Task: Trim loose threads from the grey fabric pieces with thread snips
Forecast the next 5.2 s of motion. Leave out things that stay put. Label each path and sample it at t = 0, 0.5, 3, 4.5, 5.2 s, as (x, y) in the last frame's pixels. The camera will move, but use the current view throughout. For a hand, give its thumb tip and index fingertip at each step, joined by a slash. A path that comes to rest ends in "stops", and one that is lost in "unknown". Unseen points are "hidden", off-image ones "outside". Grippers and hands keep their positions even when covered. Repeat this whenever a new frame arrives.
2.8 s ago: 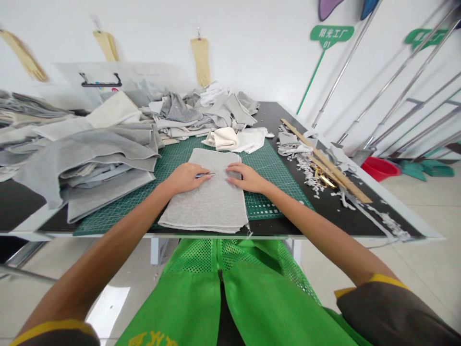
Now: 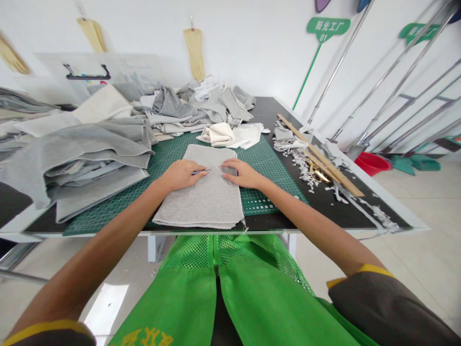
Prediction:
blue thread snips: (200, 171) (200, 171) (294, 149) (190, 216) (187, 218)
left hand: (206, 174)/(207, 170) (206, 174)/(207, 170) (301, 156)/(297, 145) (195, 222)/(203, 209) (195, 223)/(200, 211)

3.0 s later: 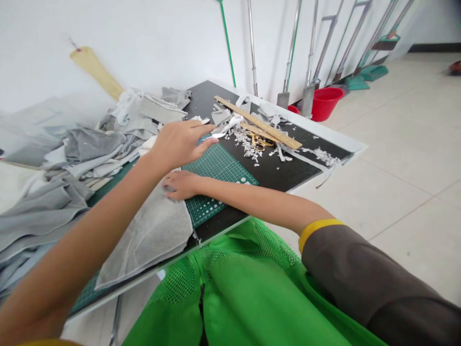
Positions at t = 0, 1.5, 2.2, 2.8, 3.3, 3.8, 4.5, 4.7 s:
blue thread snips: (209, 137) (136, 261) (132, 266) (136, 263) stops
left hand: (216, 142)/(213, 130) (143, 265)/(151, 244) (141, 267)/(148, 249) stops

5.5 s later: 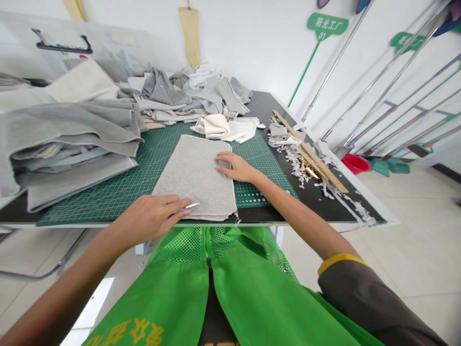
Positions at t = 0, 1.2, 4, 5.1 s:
blue thread snips: (186, 208) (183, 208) (245, 168) (202, 215)
left hand: (187, 215)/(193, 203) (185, 215)/(192, 203) (247, 177)/(260, 165) (209, 219)/(216, 205)
right hand: (217, 169)/(214, 161) (218, 169)/(214, 161) (216, 169)/(213, 164) (232, 222)/(239, 212)

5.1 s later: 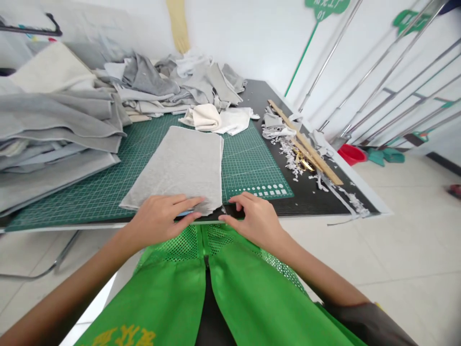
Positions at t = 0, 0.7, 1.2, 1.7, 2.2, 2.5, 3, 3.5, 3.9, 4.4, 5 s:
blue thread snips: (189, 211) (180, 205) (184, 208) (189, 206) (179, 196) (179, 196) (180, 196) (172, 191) (171, 185) (171, 180) (171, 181)
small grey thread scrap: (224, 210) (228, 208) (237, 202) (281, 169) (318, 149) hidden hidden hidden hidden hidden hidden
left hand: (197, 216)/(204, 201) (189, 208)/(196, 192) (194, 213)/(201, 196) (198, 211)/(204, 196) (189, 198)/(195, 188) (189, 198)/(195, 187) (189, 198)/(195, 187) (184, 192)/(191, 182) (178, 184)/(187, 179) stops
right hand: (221, 218)/(229, 207) (229, 205)/(229, 210) (237, 199)/(239, 203) (290, 168)/(289, 168) (319, 149)/(317, 149) (327, 149)/(319, 148) (327, 144)/(318, 137) (223, 206)/(205, 196) (205, 192)/(204, 195) (208, 195)/(202, 197) (210, 193)/(203, 197)

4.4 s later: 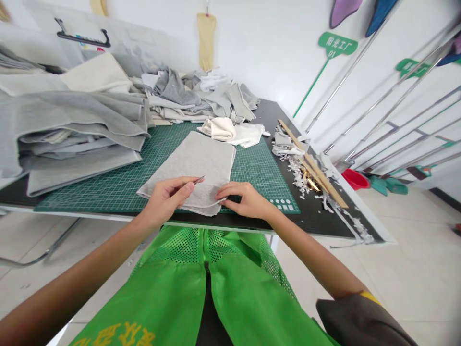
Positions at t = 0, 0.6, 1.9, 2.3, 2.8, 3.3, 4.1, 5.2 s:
blue thread snips: (191, 184) (191, 184) (205, 198) (205, 199) (205, 200) (205, 200) (291, 127) (210, 196)
left hand: (194, 185)/(202, 180) (196, 186)/(204, 182) (216, 200)/(220, 194) (215, 201)/(218, 195) (215, 202)/(219, 197) (213, 203)/(217, 197) (299, 132)/(297, 133) (205, 203)/(219, 187)
right hand: (221, 201)/(215, 203) (223, 201)/(216, 203) (220, 199)/(222, 199) (219, 200)/(223, 199) (220, 200)/(223, 200) (220, 200)/(223, 199) (221, 200)/(224, 200) (225, 192)/(223, 191)

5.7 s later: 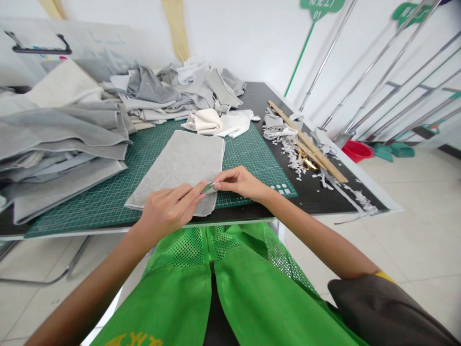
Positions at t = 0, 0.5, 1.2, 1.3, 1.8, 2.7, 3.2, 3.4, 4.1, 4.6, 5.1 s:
blue thread snips: (204, 190) (203, 191) (196, 196) (196, 196) (187, 194) (204, 190) (204, 191) (203, 190) (192, 193) (184, 191) (178, 194)
folded light grey cloth: (184, 169) (184, 169) (184, 169) (184, 169) (184, 169) (190, 170) (190, 170) (190, 170) (189, 169) (202, 176) (203, 182)
left hand: (197, 200)/(208, 182) (198, 200)/(208, 184) (201, 198)/(206, 183) (201, 198)/(206, 184) (198, 195)/(202, 182) (199, 198)/(210, 185) (195, 199)/(208, 188) (195, 199)/(206, 187) (192, 197)/(202, 185) (189, 193)/(196, 181) (185, 198)/(194, 181)

